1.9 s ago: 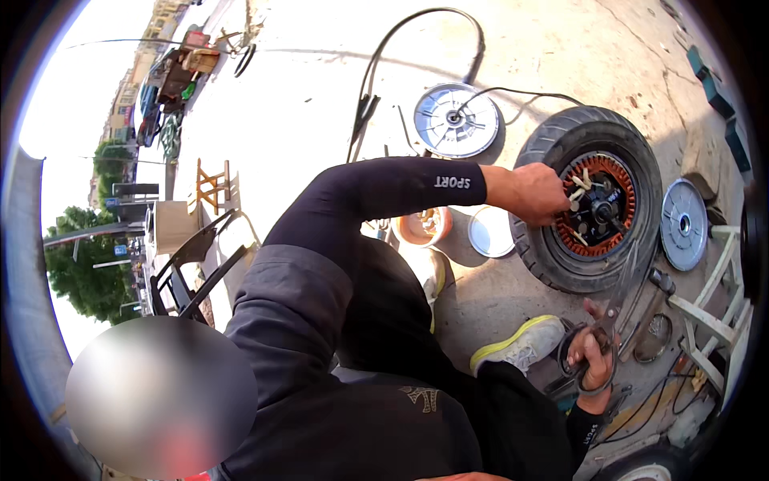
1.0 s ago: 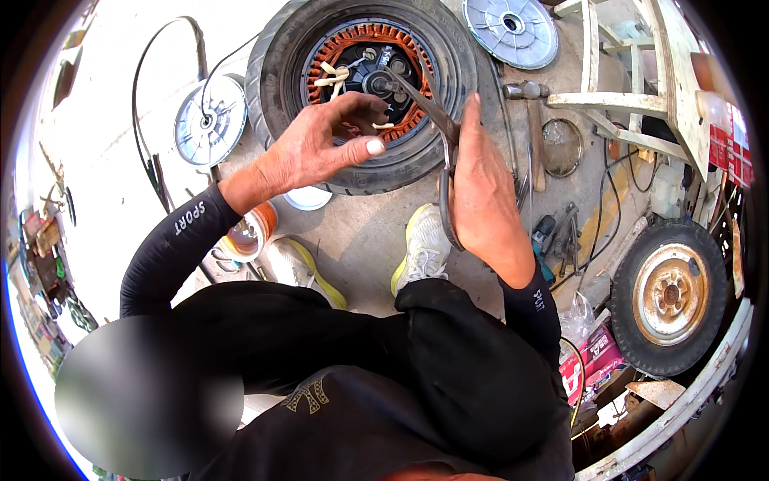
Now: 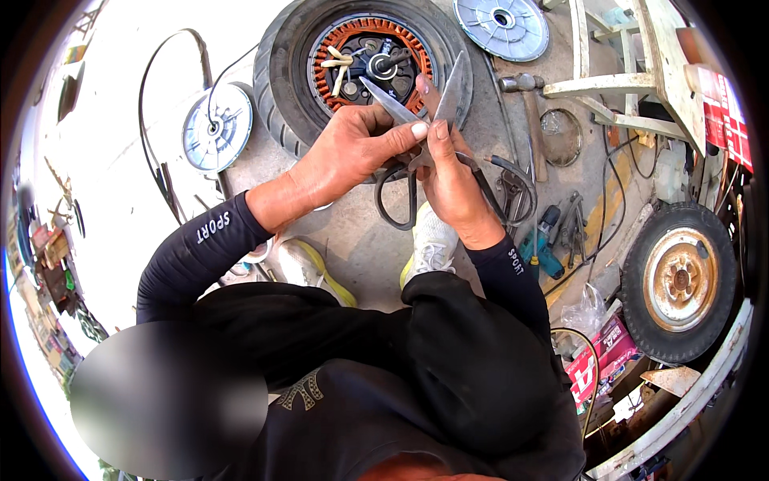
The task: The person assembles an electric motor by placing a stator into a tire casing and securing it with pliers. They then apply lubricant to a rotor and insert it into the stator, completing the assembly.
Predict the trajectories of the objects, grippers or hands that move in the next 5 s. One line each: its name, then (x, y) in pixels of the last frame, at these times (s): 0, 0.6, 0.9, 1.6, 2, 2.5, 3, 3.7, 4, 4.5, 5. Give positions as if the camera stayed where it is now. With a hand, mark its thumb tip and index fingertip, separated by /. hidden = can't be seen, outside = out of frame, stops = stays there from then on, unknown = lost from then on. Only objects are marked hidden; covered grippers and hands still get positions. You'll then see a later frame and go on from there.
large metal scissors: (433, 147) (440, 155) (435, 159) (437, 115) (441, 113) (435, 94) (434, 91) (435, 102) (428, 123) (454, 120) (433, 128)
tire with copper-wound hub motor: (370, 66) (367, 76) (367, 82) (369, 85) (369, 85) (370, 84) (370, 88) (372, 88) (372, 84) (359, 91) (359, 95)
left hand: (420, 125)/(421, 135) (327, 110)/(308, 62) (307, 77)/(257, 30) (299, 73)/(249, 41) (300, 71)/(249, 39) (297, 75)/(248, 43) (299, 78)/(250, 46) (298, 83)/(250, 49) (299, 75)/(251, 43) (294, 96)/(242, 63) (293, 100)/(243, 65)
right hand: (437, 119)/(419, 83) (410, 143)/(452, 75) (405, 144)/(437, 83) (404, 109)/(427, 60) (405, 104)/(426, 57) (399, 89)/(404, 56) (396, 91)/(401, 69) (393, 95)/(405, 64) (395, 113)/(424, 62) (417, 106)/(432, 73) (409, 114)/(418, 65)

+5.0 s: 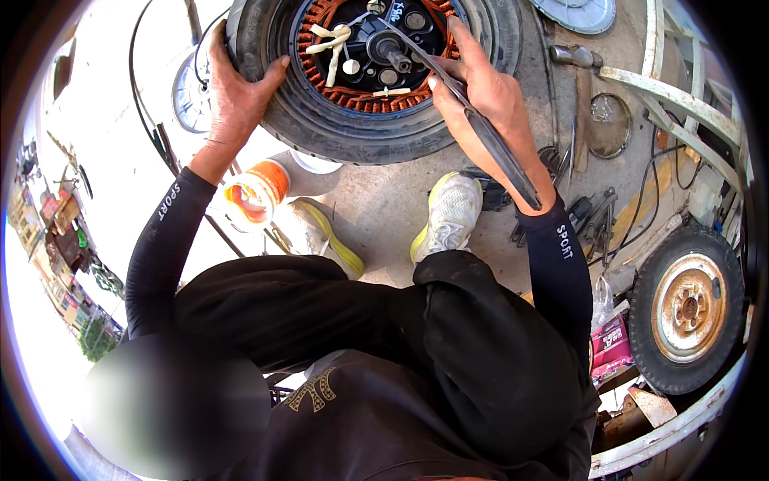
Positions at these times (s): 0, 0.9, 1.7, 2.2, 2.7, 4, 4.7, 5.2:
large metal scissors: (466, 106) (471, 69) (488, 76) (492, 82) (472, 102) (455, 98) (448, 93) (456, 85)
left hand: (289, 58)/(226, 21) (295, 55)/(232, 17) (288, 59)/(273, 11) (283, 64)/(275, 19) (290, 28)/outside (278, 33)/outside (286, 31)/outside (288, 24)/outside
right hand: (437, 84)/(454, 22) (436, 59)/(436, 0) (455, 61)/(437, 38) (471, 67)/(438, 46) (442, 82)/(459, 31) (439, 77)/(435, 51) (454, 59)/(448, 50) (461, 50)/(452, 41)

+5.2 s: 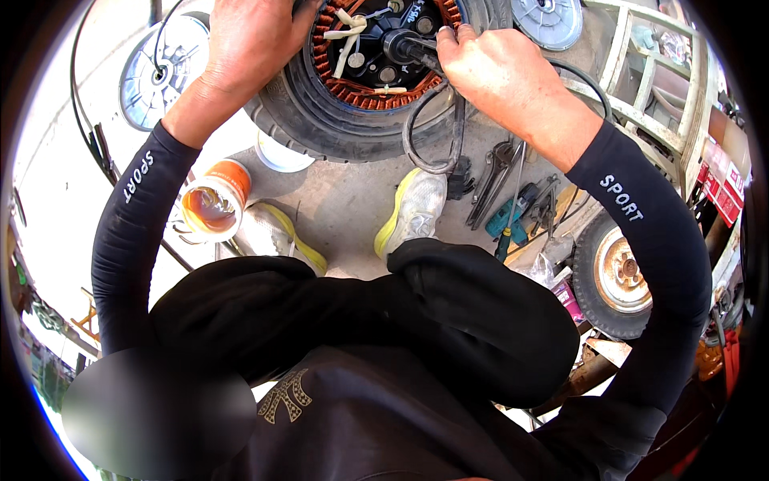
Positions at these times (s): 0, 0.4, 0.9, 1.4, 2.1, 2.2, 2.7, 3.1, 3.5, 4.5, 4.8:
large metal scissors: (457, 91) (467, 78) (511, 108) (472, 106) (462, 108) (464, 102) (469, 91) (470, 100) (464, 105) (460, 111) (446, 115)
tire with copper-wound hub motor: (387, 46) (391, 48) (390, 48) (377, 44) (378, 43) (376, 43) (374, 48) (372, 47) (371, 49) (380, 46) (381, 47)
left hand: (298, 5)/outside (306, 1)/outside outside (281, 6)/outside (285, 2)/outside (288, 1)/outside (359, 68)/(403, 24) (351, 65)/(396, 24) (360, 65)/(394, 25) (381, 60)/(403, 20) (384, 65)/(400, 22)
right hand: (466, 61)/(459, 51) (477, 43)/(451, 19) (492, 82)/(478, 70) (456, 88)/(457, 48) (435, 84)/(444, 45) (436, 85)/(441, 50) (447, 73)/(437, 45) (452, 77)/(445, 51) (443, 83)/(444, 49) (436, 82)/(460, 42) (431, 80)/(454, 36)

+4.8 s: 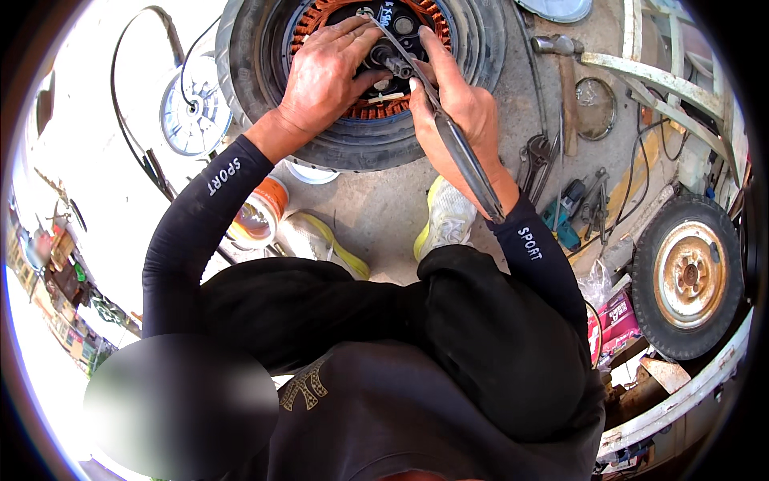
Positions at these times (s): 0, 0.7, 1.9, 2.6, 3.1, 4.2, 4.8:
large metal scissors: (440, 113) (454, 91) (465, 90) (473, 78) (482, 59) (469, 90) (460, 80)
right hand: (418, 79)/(428, 29) (425, 73)/(427, 21) (426, 69)/(417, 32) (426, 57)/(423, 26) (446, 56)/(431, 36) (422, 73)/(426, 30) (418, 65)/(419, 30)

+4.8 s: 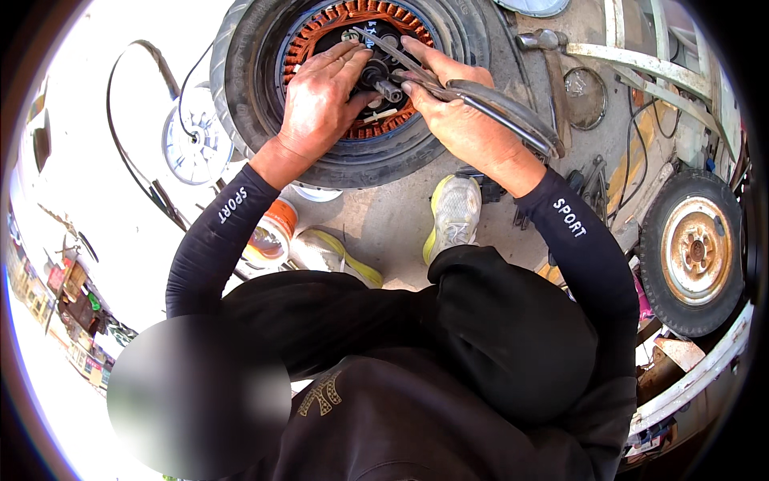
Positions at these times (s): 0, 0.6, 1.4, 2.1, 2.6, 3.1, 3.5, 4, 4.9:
large metal scissors: (447, 91) (439, 87) (422, 122) (427, 125) (410, 135) (423, 129) (434, 114) (423, 132) (422, 131)
left hand: (369, 95)/(367, 50) (368, 88)/(369, 47) (362, 88)/(364, 46) (368, 89)/(366, 47) (367, 84)/(366, 43) (354, 86)/(359, 46) (347, 91)/(360, 51) unknown
right hand: (404, 82)/(401, 46) (405, 84)/(401, 47) (406, 111)/(408, 63) (403, 103)/(404, 62) (403, 113)/(396, 75) (410, 104)/(398, 82) (421, 97)/(400, 71) (413, 106)/(393, 76) (408, 107)/(374, 90)

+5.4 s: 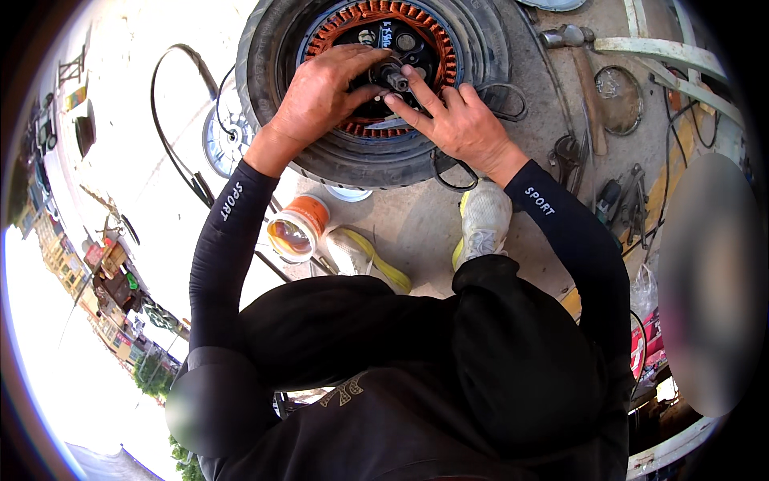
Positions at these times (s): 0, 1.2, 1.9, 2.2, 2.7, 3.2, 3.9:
large metal scissors: (442, 135) (550, 160) (554, 175) stops
tire with copper-wound hub motor: (377, 70) (381, 63) (380, 86) (384, 90) (371, 74) (325, 111) (325, 111)
small dark seal ring: (387, 72) (405, 54) (388, 209) (378, 205) (365, 216) stops
left hand: (373, 89)/(387, 49) (413, 75)/(425, 30) (391, 202)/(396, 216) (380, 208)/(380, 211) (244, 237)/(243, 221) (282, 236)/(288, 213) (298, 228)/(282, 197)
right hand: (437, 104)/(386, 96) (563, 173)/(569, 127) (440, 148)/(482, 84) (441, 147)/(487, 82) (445, 128)/(494, 60) (422, 168)/(432, 125) (379, 202)/(345, 186)

